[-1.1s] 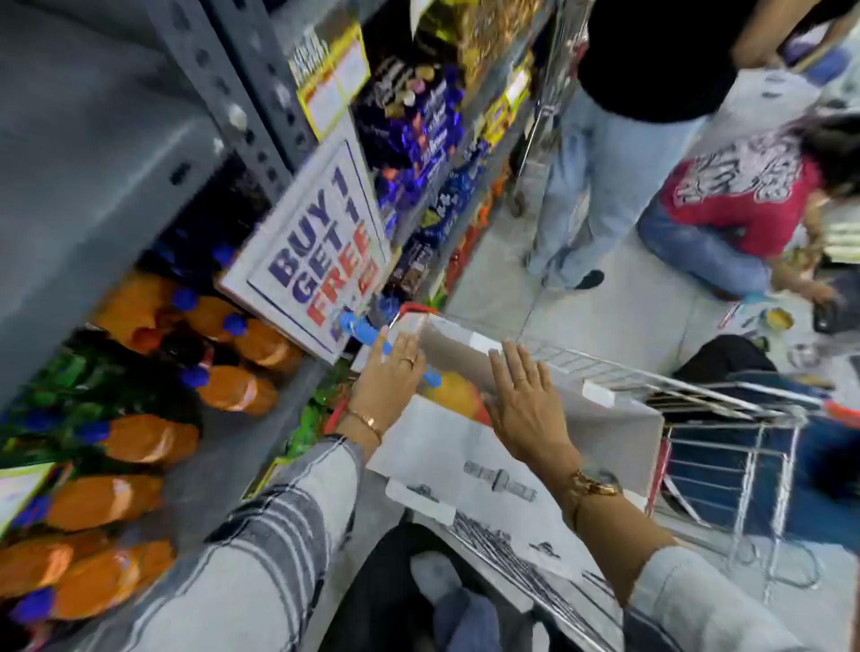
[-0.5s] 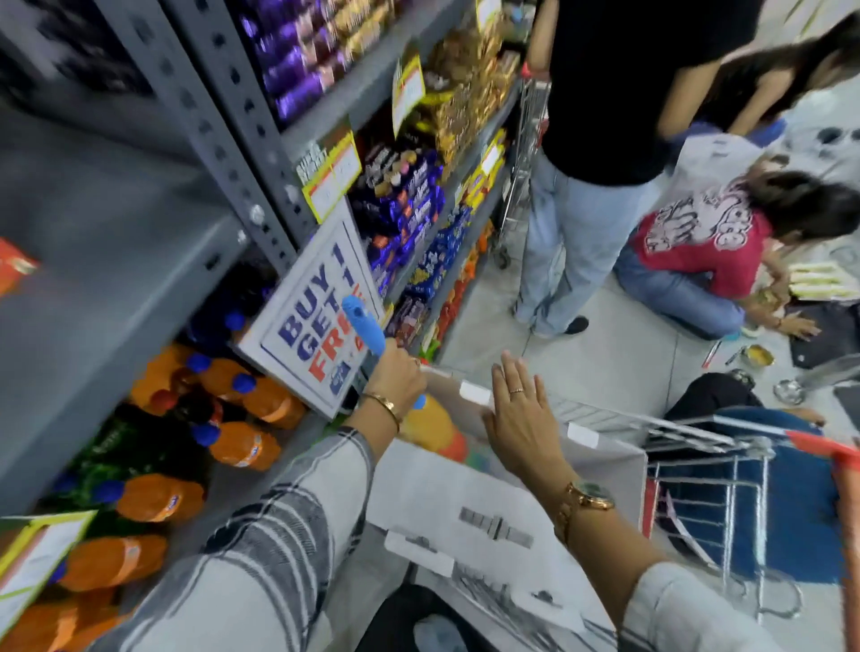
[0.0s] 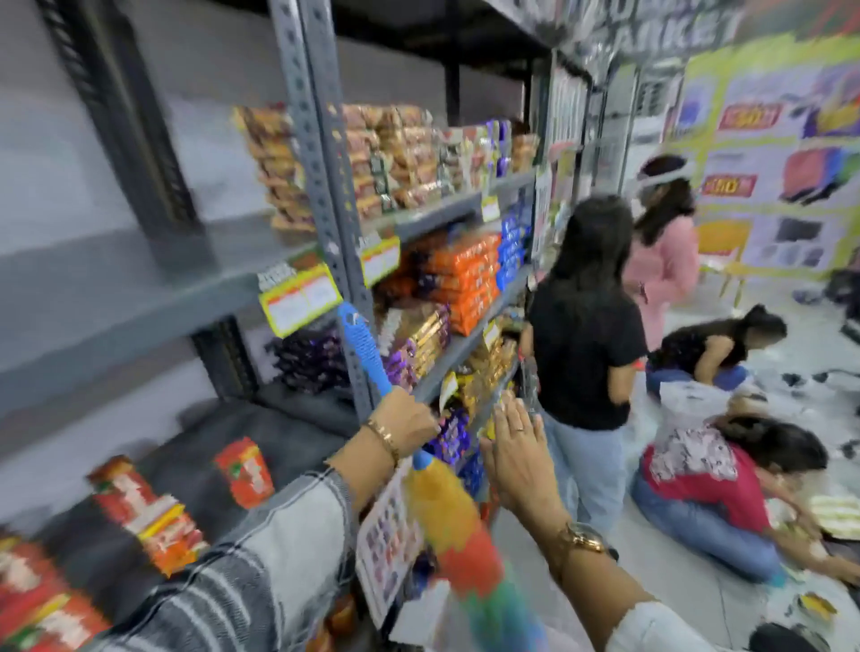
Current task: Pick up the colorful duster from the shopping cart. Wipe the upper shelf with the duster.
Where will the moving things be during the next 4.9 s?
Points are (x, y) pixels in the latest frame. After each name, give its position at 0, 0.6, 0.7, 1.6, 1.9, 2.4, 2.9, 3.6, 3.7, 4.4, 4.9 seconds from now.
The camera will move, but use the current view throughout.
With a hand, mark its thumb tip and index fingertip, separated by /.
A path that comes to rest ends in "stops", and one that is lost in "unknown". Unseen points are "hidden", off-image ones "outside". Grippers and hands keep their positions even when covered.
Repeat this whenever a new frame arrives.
rainbow duster with blue handle: (441, 505) outside outside hidden hidden hidden hidden hidden hidden hidden hidden
left hand: (409, 410)/(406, 427) outside outside unknown
right hand: (481, 428)/(496, 394) (252, 248)/(289, 205) (165, 239)/(206, 195) outside unknown

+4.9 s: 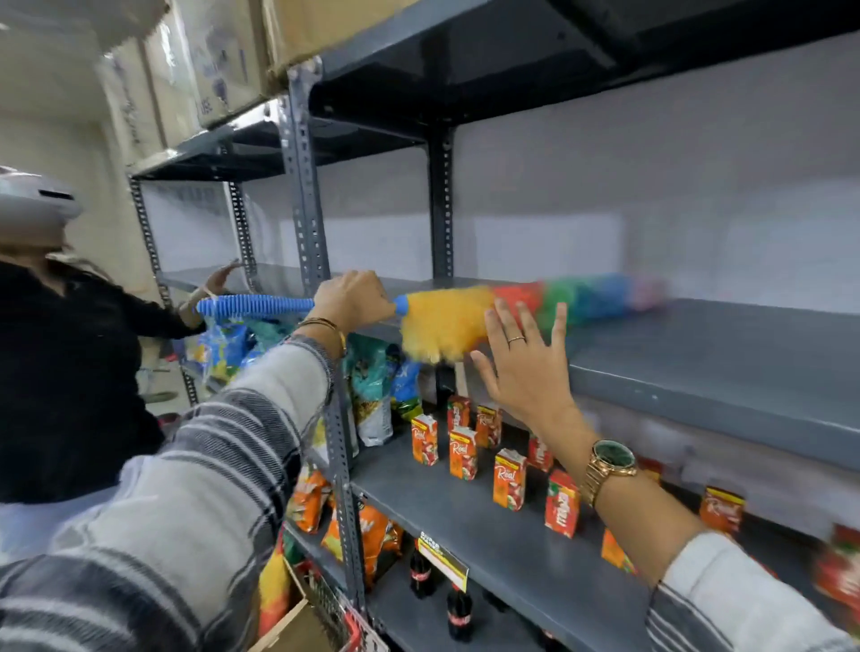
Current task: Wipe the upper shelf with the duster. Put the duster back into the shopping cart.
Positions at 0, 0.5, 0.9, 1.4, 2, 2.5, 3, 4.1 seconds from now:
rainbow duster with blue handle: (438, 319) (569, 311) (678, 329) outside outside outside hidden hidden
left hand: (393, 309)/(379, 315) (520, 307)/(510, 312) (626, 316)/(618, 317) (823, 331)/(806, 330) (837, 347)/(830, 360) outside unknown
right hand: (480, 350)/(501, 320) (598, 315)/(634, 276) (711, 344)/(756, 304) outside outside outside unknown

